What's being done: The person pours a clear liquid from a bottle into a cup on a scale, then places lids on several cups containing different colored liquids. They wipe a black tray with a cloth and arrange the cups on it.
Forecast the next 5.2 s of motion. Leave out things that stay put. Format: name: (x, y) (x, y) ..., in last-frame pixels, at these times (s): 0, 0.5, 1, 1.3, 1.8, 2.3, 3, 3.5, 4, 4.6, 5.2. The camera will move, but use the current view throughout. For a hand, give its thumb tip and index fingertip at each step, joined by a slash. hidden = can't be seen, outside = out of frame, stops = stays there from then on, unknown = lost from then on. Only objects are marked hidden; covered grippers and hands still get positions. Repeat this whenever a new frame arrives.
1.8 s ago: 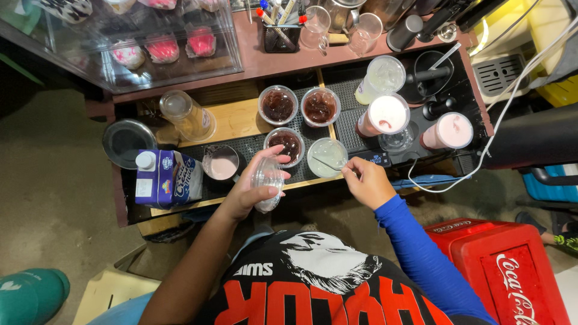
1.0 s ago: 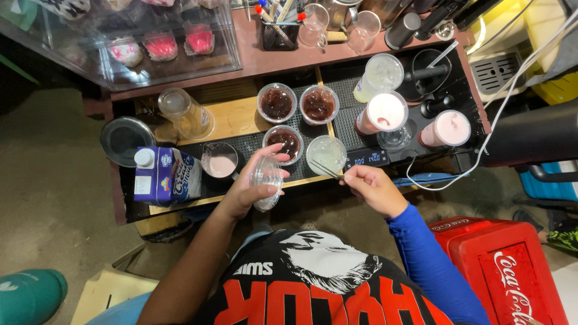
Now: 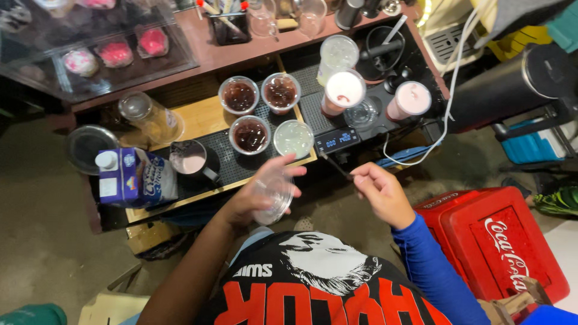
stack of clear plastic lids: (273, 197) (290, 201) (280, 204) (289, 200) (269, 188) (285, 184) (285, 184) (284, 184) (283, 184) (281, 183) (275, 190)
clear plastic lid: (361, 113) (361, 113) (361, 113) (366, 114) (313, 161) (294, 141) (295, 141) (294, 141) stops
left hand: (276, 210)/(295, 161) (301, 221)/(302, 185) (295, 223)/(296, 186) (299, 221)/(304, 183) (282, 212)/(277, 164) (292, 206)/(276, 143) (291, 204)/(283, 143) (289, 204)/(283, 144) (288, 205)/(284, 144) (286, 204)/(284, 144) (286, 205)/(277, 146)
right hand: (358, 180)/(353, 178) (329, 144)/(336, 145) (349, 133)/(363, 126) (364, 129)/(364, 122) (322, 154)/(320, 146) (305, 130)/(309, 127) (312, 129)/(308, 133) (301, 122)/(307, 133) (289, 123)/(310, 133) (290, 123)/(296, 131) (312, 155)/(312, 139)

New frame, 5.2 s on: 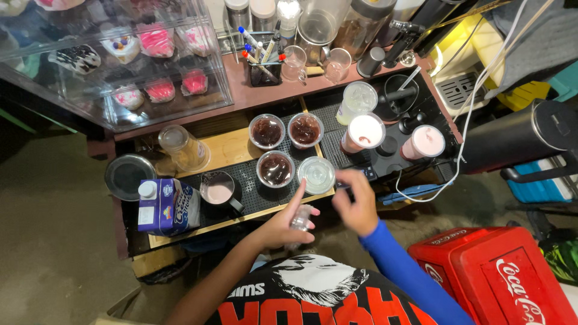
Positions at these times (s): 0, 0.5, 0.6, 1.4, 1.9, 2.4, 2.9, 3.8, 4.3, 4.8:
stack of clear plastic lids: (299, 224) (296, 220) (296, 222) (302, 221) (298, 251) (284, 267) (256, 213) (232, 209) (235, 217) (230, 221)
clear plastic lid: hidden hidden hidden hidden (354, 201) (341, 206) (299, 190) (274, 183) (278, 173) (276, 180)
left hand: (310, 240)/(302, 180) (297, 209)/(302, 189) (297, 209)/(304, 190) (301, 209)/(310, 191) (299, 276)/(323, 243) (279, 277)/(296, 259) (249, 214)/(280, 188) (237, 223)/(258, 173) (246, 250)/(254, 170) (234, 260)/(257, 182)
right hand: (337, 192)/(338, 177) (309, 237)/(308, 235) (309, 237)/(308, 237) (328, 220)/(325, 225) (383, 176)/(374, 184) (364, 177)/(359, 182) (308, 195)/(310, 164) (296, 161)/(271, 158) (303, 169)/(296, 160) (303, 186)/(288, 165)

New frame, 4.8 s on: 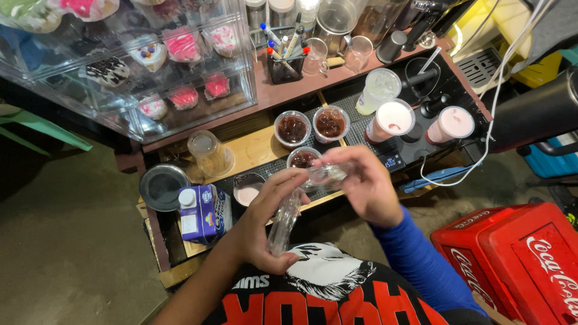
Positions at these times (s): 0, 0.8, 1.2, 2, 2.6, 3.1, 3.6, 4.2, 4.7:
stack of clear plastic lids: (284, 222) (269, 200) (296, 216) (304, 205) (308, 208) stops
clear plastic lid: (327, 175) (304, 163) (300, 163) (305, 164) stops
left hand: (293, 261)/(306, 179) (289, 225)/(280, 175) (301, 241)/(294, 179) (305, 228)/(310, 174) (309, 232)/(315, 176) (310, 233)/(320, 178) stops
right hand: (358, 178)/(337, 158) (304, 185)/(314, 143) (296, 181)/(302, 151) (317, 194)/(324, 144) (328, 161)/(322, 146) (323, 157)/(318, 145) (323, 158)/(318, 149) (319, 164)/(305, 147) (325, 161)/(312, 136)

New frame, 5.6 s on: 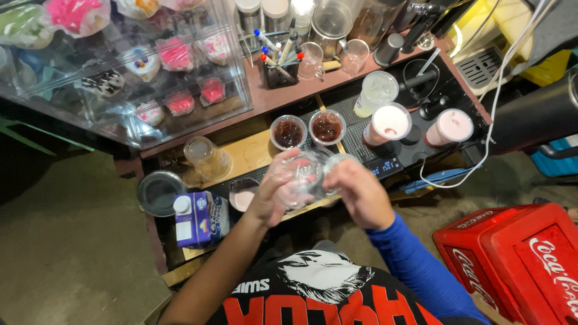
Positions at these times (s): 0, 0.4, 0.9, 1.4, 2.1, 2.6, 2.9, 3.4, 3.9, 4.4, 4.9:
stack of clear plastic lids: (289, 185) (293, 192) (294, 159) (306, 160) (315, 163) (298, 143) (297, 144) (272, 168) (271, 160) (266, 155) (281, 164)
clear plastic lid: (312, 172) (331, 163) (329, 123) (324, 125) (325, 125) (331, 120) stops
clear plastic lid: hidden hidden hidden hidden hidden hidden hidden (314, 132) (290, 130) stops
left hand: (288, 178)/(297, 153) (292, 191)/(317, 165) (311, 165)/(302, 134) (315, 175)/(299, 128) (323, 183)/(310, 139) (311, 134)/(303, 115) (301, 129)/(300, 117) (266, 160)/(292, 133) (271, 152)/(279, 131) (284, 163)/(261, 131) (290, 179)/(273, 143)
right hand: (341, 177)/(337, 183) (357, 160)/(357, 148) (322, 151)/(323, 109) (314, 146)/(315, 111) (316, 146)/(313, 114) (323, 143)/(320, 115) (310, 155)/(308, 153) (339, 114)/(335, 121) (294, 155)/(282, 114) (290, 155)/(283, 121) (289, 154)/(284, 125)

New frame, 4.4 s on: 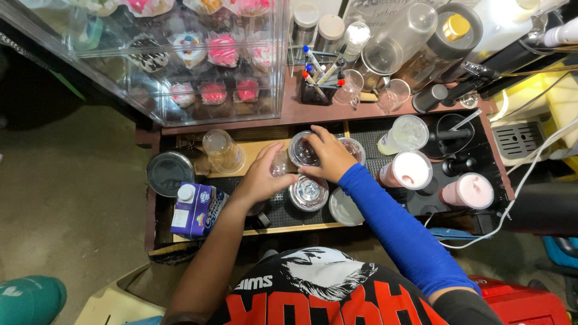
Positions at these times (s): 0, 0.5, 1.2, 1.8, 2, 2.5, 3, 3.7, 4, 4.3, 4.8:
stack of clear plastic lids: (279, 165) (291, 177) hidden hidden hidden (293, 178) (331, 165) (397, 165) (399, 150) (398, 142) (364, 138)
clear plastic lid: hidden hidden hidden hidden hidden hidden hidden hidden hidden (432, 133) (464, 92)
left hand: (294, 178)/(281, 140) (295, 194)/(289, 154) (293, 203)/(301, 167) (293, 206)/(303, 169) (293, 205)/(303, 168) (299, 196)/(304, 157) (342, 158)/(339, 142) (407, 145)/(403, 136) (403, 131)/(396, 129) (397, 111)/(402, 117) (359, 108)/(365, 109)
right hand: (301, 171)/(305, 136) (301, 169)/(305, 140) (315, 166)/(305, 134) (324, 159)/(309, 132) (323, 158)/(309, 131) (320, 160)/(312, 131) (335, 184)/(336, 181) (417, 171)/(416, 169) (410, 174)/(423, 160) (441, 140)/(444, 137) (477, 109)/(473, 110)

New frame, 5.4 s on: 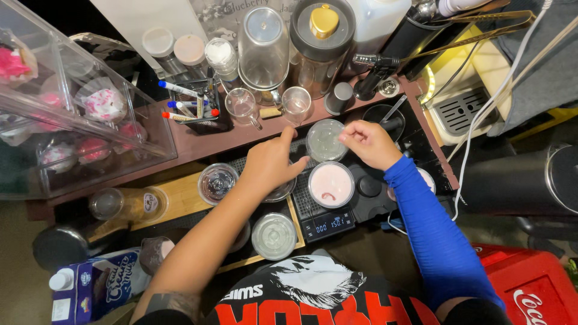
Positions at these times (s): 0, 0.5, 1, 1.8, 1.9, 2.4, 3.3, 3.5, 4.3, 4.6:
stack of clear plastic lids: (282, 187) (295, 181) (295, 183) (296, 185) (295, 184) (296, 186) (291, 178) (294, 186) (286, 231) (293, 232)
left hand: (308, 161)/(294, 135) (325, 155)/(323, 118) (322, 154)/(316, 123) (325, 158)/(315, 123) (325, 158)/(315, 123) (325, 159)/(314, 123) (290, 139)/(288, 136) (310, 172)/(299, 159) (277, 213)/(300, 206) (299, 232)/(307, 206)
right hand: (342, 138)/(343, 139) (344, 135)/(350, 129) (343, 136)/(345, 124) (347, 133)/(344, 132) (347, 132)/(343, 131) (346, 130)/(338, 120) (336, 185)/(332, 177) (306, 216)/(304, 213) (276, 260)/(274, 260) (286, 276)/(288, 271)

